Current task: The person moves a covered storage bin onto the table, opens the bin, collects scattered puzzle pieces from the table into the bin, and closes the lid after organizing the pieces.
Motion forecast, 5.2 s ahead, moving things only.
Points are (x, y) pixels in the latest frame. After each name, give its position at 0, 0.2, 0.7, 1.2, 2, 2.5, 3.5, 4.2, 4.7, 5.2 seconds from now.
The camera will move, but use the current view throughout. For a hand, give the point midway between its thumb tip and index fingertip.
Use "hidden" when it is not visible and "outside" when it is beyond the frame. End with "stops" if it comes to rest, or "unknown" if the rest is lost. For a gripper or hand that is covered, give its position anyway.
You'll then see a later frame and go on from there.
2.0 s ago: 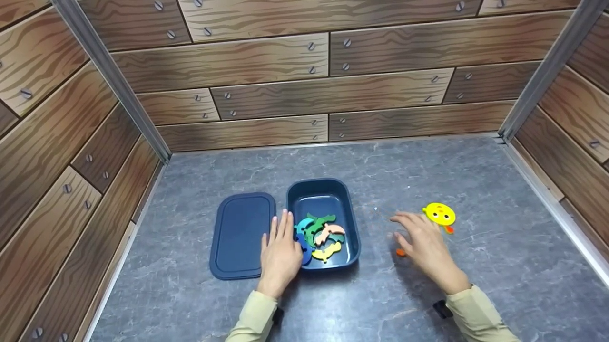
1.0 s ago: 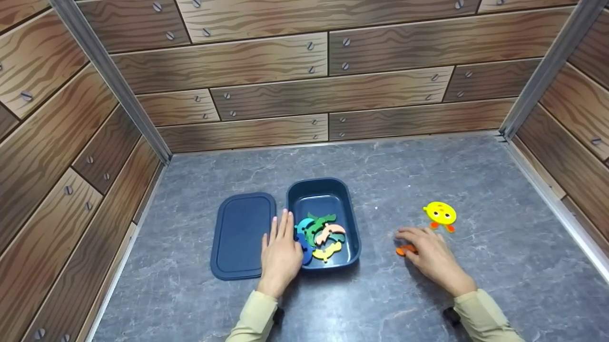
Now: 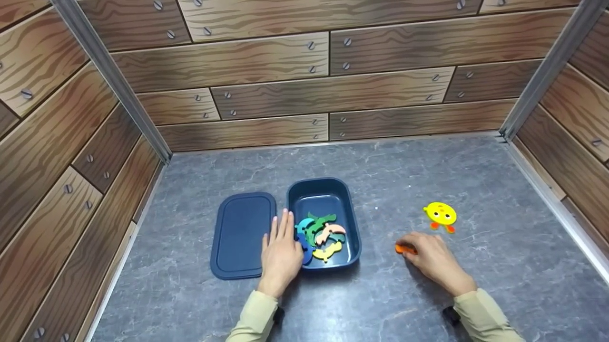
orange puzzle piece: (404, 249) (404, 247) (404, 242) (400, 236) (389, 224) (380, 219) (360, 213) (344, 211) (331, 211) (320, 216)
right hand: (405, 252) (405, 251) (403, 244) (398, 238) (388, 226) (379, 221) (360, 216) (348, 214) (338, 215) (327, 218)

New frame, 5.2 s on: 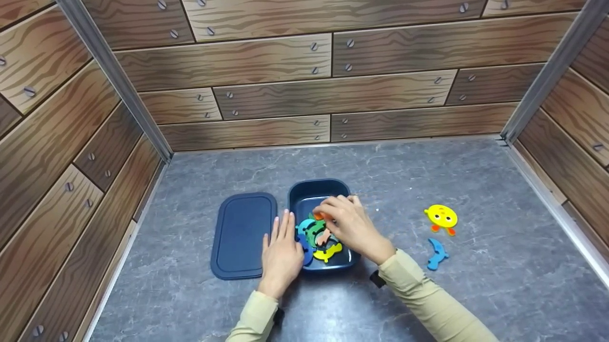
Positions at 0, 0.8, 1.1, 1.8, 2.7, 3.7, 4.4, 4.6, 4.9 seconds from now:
orange puzzle piece: (322, 217) (319, 235) stops
right hand: (328, 219) (325, 223) (329, 222) (354, 224) (387, 228) (422, 239) (432, 255) (432, 258) (434, 262)

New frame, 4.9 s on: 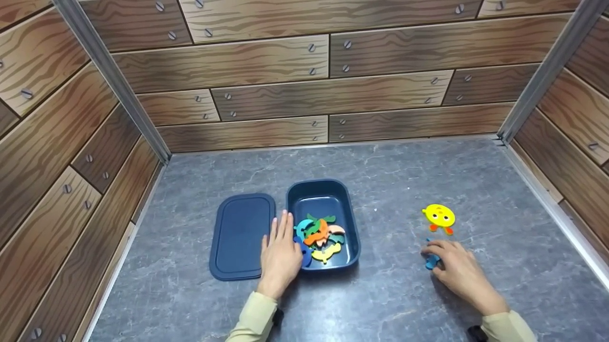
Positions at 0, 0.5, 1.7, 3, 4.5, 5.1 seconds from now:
light blue puzzle piece: (433, 260) (429, 260) (412, 252) (393, 237) (370, 219) (358, 213)
right hand: (432, 261) (431, 262) (412, 254) (394, 239) (370, 222) (360, 217)

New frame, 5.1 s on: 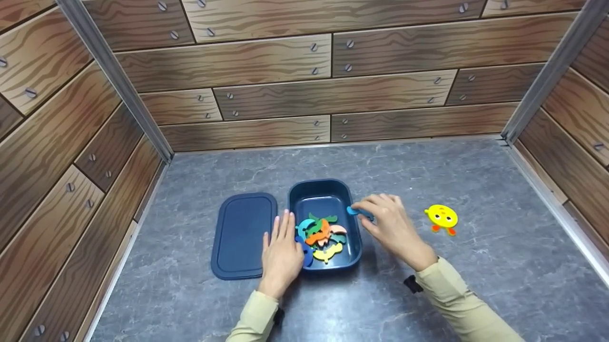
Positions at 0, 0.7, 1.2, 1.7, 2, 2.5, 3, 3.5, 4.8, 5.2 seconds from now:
light blue puzzle piece: (360, 213) (342, 208) (328, 208) (321, 212) (317, 213) (310, 224) stops
right hand: (362, 217) (345, 212) (333, 212) (326, 216) (323, 219) (323, 220) (334, 224) (323, 232) (277, 244) (271, 251)

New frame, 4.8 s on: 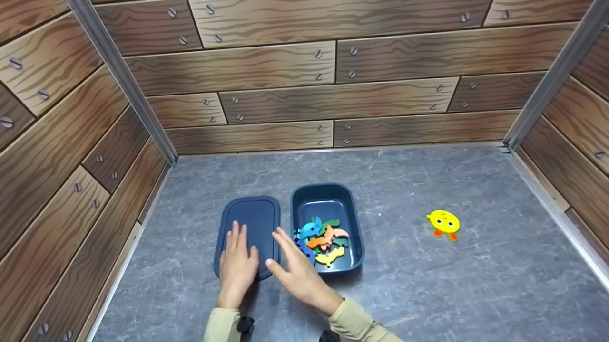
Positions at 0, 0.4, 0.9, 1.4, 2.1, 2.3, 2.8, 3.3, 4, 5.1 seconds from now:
dark blue bin lid: (249, 237) (249, 237) (249, 237) (249, 237) (248, 238) (246, 238) (243, 242) (241, 243) (238, 234) (269, 227)
left hand: (260, 238) (247, 243) (242, 250) (238, 253) (234, 250) (230, 250) (218, 261) (215, 264) (212, 257) (242, 252)
right hand: (279, 247) (273, 253) (278, 255) (280, 259) (276, 258) (277, 257) (277, 258) (276, 257) (275, 250) (310, 242)

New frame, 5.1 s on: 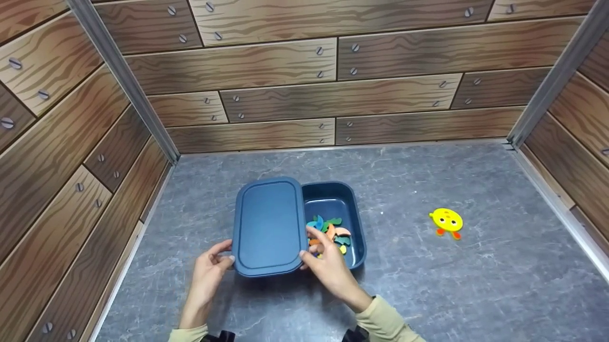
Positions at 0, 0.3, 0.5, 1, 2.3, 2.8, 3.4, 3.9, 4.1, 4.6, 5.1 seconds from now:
dark blue bin lid: (270, 226) (281, 226) (286, 225) (302, 222) (327, 222) stops
left hand: (244, 251) (255, 251) (261, 249) (277, 246) (302, 244) (302, 246) (303, 248) (303, 234) (312, 229) (328, 227) (332, 231)
right hand: (311, 241) (323, 240) (329, 241) (345, 239) (369, 240) (369, 242) (370, 244) (366, 236) (355, 235) (340, 229) (339, 231)

